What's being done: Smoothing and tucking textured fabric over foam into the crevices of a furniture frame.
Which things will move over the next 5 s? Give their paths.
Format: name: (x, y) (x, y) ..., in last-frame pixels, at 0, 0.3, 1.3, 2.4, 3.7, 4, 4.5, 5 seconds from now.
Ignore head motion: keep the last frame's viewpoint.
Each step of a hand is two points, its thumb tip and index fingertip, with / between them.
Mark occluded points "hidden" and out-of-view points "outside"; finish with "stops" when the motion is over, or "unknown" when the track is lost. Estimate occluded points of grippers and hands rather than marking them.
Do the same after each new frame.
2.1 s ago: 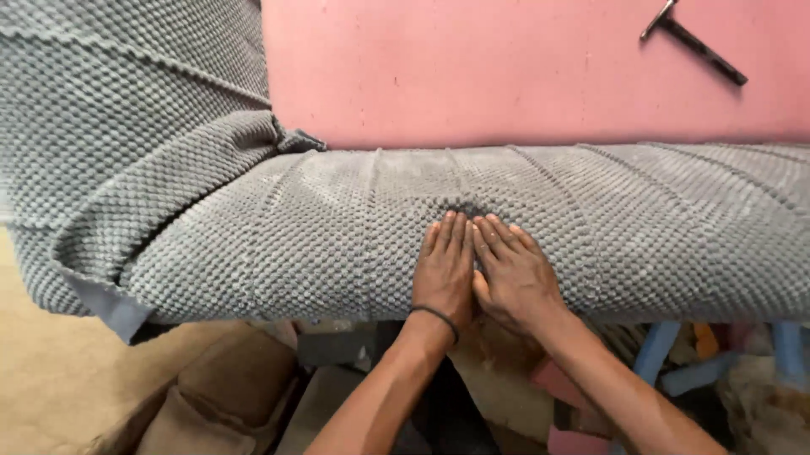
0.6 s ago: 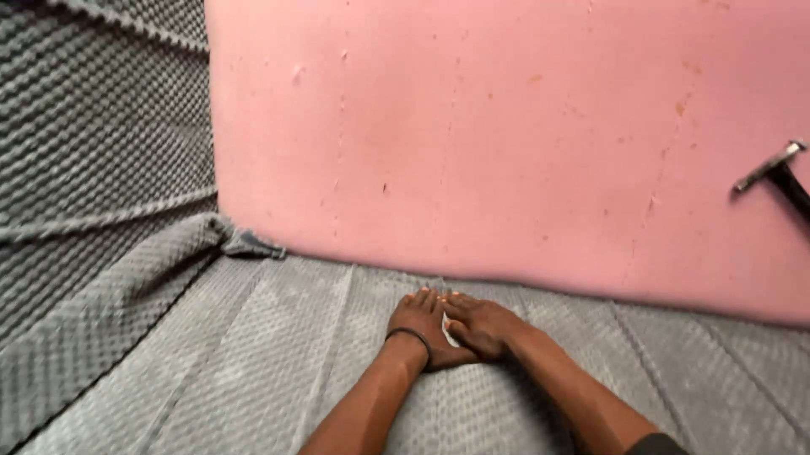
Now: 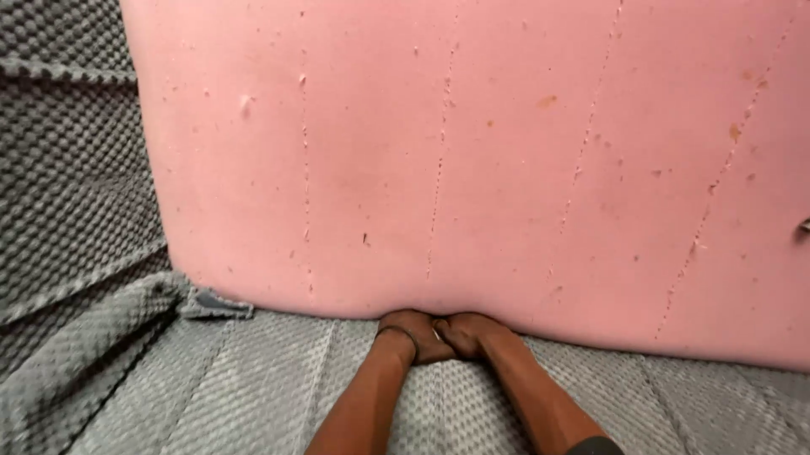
gray textured upholstery fabric: (506, 392) (490, 403) outside outside outside outside outside outside
left hand: (455, 331)/(444, 323) (474, 321)/(446, 306) outside outside outside outside outside/(544, 418) outside/(545, 405)
right hand: (428, 315)/(439, 330) (437, 312)/(432, 298) outside outside outside outside (549, 418)/(568, 430) (527, 363)/(541, 361)

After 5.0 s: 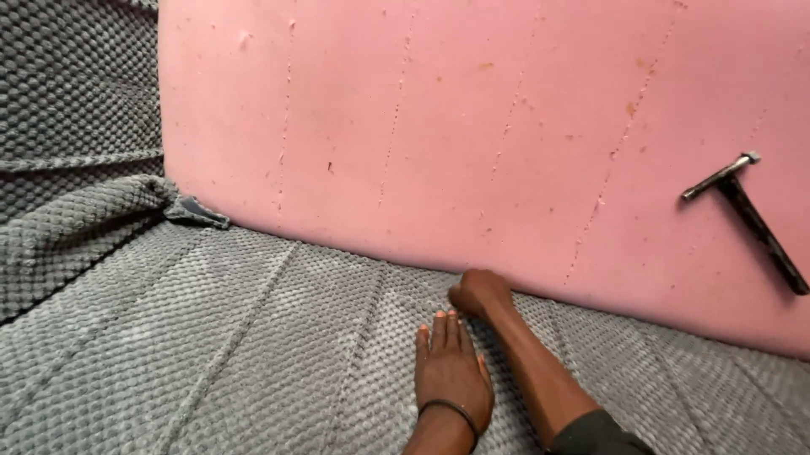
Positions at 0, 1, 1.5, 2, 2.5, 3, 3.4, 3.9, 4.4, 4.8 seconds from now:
gray textured upholstery fabric: (468, 373) (464, 356) (454, 353) (458, 351) (456, 352) (457, 350) (463, 373) outside outside outside
left hand: (482, 354)/(460, 319) (463, 278)/(450, 288) (458, 282)/(456, 281) (457, 289)/(455, 288) (461, 294)/(456, 294) (461, 286)/(454, 288) (471, 292)/(466, 284) outside/(510, 454) outside outside
right hand: (454, 291)/(469, 296) (461, 285)/(451, 281) (469, 282)/(466, 275) (469, 282)/(475, 285) (464, 283)/(467, 279) (465, 280)/(470, 281) (463, 278)/(473, 279) outside outside outside

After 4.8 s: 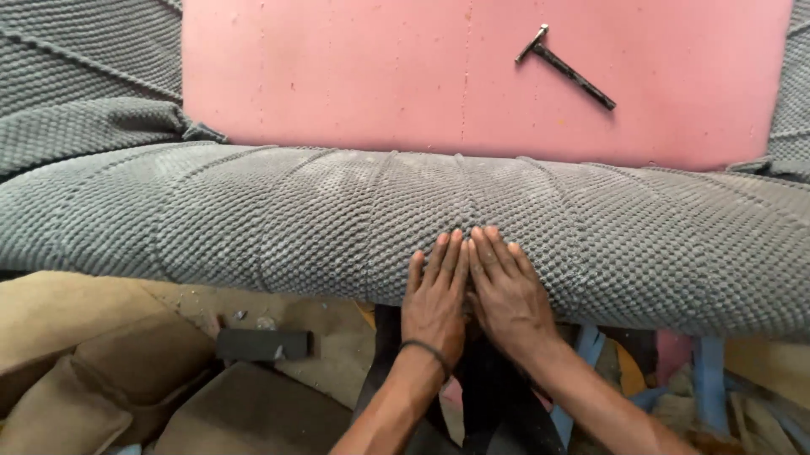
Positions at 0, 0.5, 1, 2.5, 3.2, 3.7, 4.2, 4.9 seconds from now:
gray textured upholstery fabric: (405, 227) (409, 203) (404, 195) (397, 192) (416, 195) (417, 199) (412, 188) (411, 183)
left hand: (462, 301)/(465, 246) (461, 255)/(469, 207) (469, 223)/(469, 171) (486, 172)/(458, 161) (462, 156)/(453, 166) (457, 150)/(453, 159) (459, 148)/(454, 154) (471, 149)/(461, 157)
right hand: (467, 294)/(469, 245) (464, 269)/(470, 214) (461, 218)/(464, 188) (456, 153)/(465, 161) (475, 149)/(467, 155) (462, 165)/(467, 172) (460, 155)/(462, 160) (468, 158)/(469, 162)

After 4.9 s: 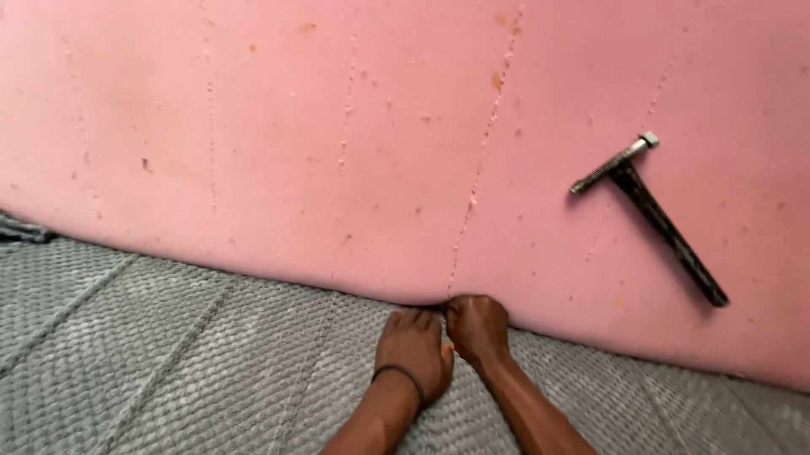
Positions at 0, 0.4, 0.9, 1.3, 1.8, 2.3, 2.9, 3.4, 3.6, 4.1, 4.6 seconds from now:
gray textured upholstery fabric: (348, 373) (347, 375) (346, 375) (353, 397) outside outside outside outside outside outside outside
left hand: (453, 341)/(437, 324) (452, 337)/(439, 320) (457, 304)/(447, 303) (461, 316)/(444, 315) outside/(391, 421) outside outside outside outside outside outside
right hand: (451, 314)/(453, 317) (450, 308)/(452, 317) (464, 350)/(448, 328) (446, 311)/(450, 312) outside/(417, 433) outside outside outside outside outside outside

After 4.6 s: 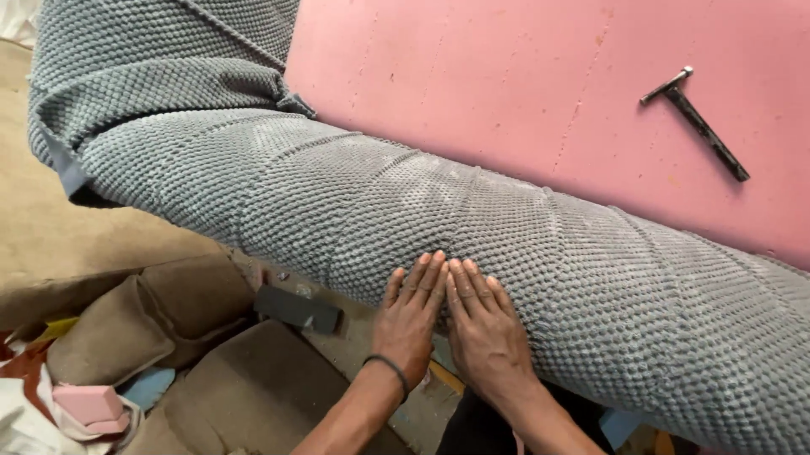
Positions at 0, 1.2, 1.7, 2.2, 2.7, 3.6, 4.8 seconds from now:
gray textured upholstery fabric: (462, 253) (458, 227) (468, 217) (478, 193) (456, 219) (376, 201) (442, 181)
left hand: (426, 312)/(449, 268) (467, 240)/(465, 206) (482, 182)/(474, 177) (486, 155)/(478, 167) (400, 168)/(405, 160) (309, 295)/(310, 236) (390, 172)/(404, 162)
right hand: (452, 317)/(448, 272) (463, 215)/(458, 204) (473, 165)/(469, 178) (469, 133)/(472, 164) (428, 172)/(433, 171) (299, 278)/(307, 232) (390, 182)/(393, 176)

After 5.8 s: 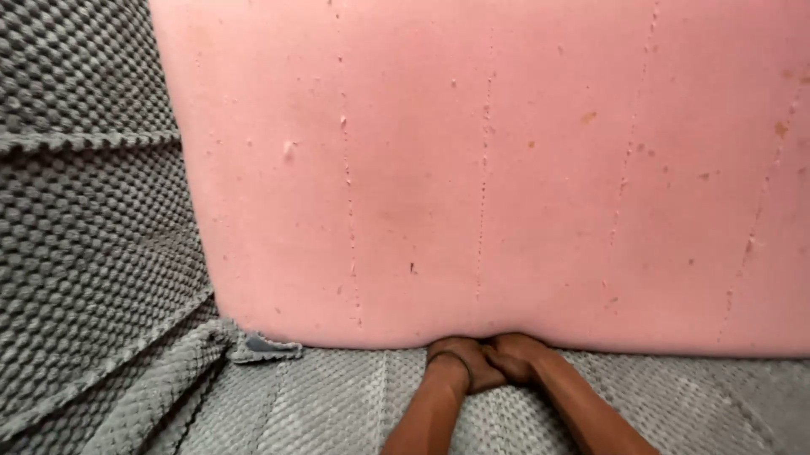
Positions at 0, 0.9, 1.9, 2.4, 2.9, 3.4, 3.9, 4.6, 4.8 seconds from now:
gray textured upholstery fabric: (557, 404) (567, 431) (568, 436) outside outside outside outside outside outside
left hand: (510, 366)/(504, 333) (516, 382)/(487, 380) (498, 343)/(478, 342) (446, 441)/(445, 405) outside outside outside outside outside
right hand: (482, 351)/(483, 347) (456, 323)/(461, 321) (485, 339)/(492, 359) (456, 445)/(487, 396) outside outside outside outside outside

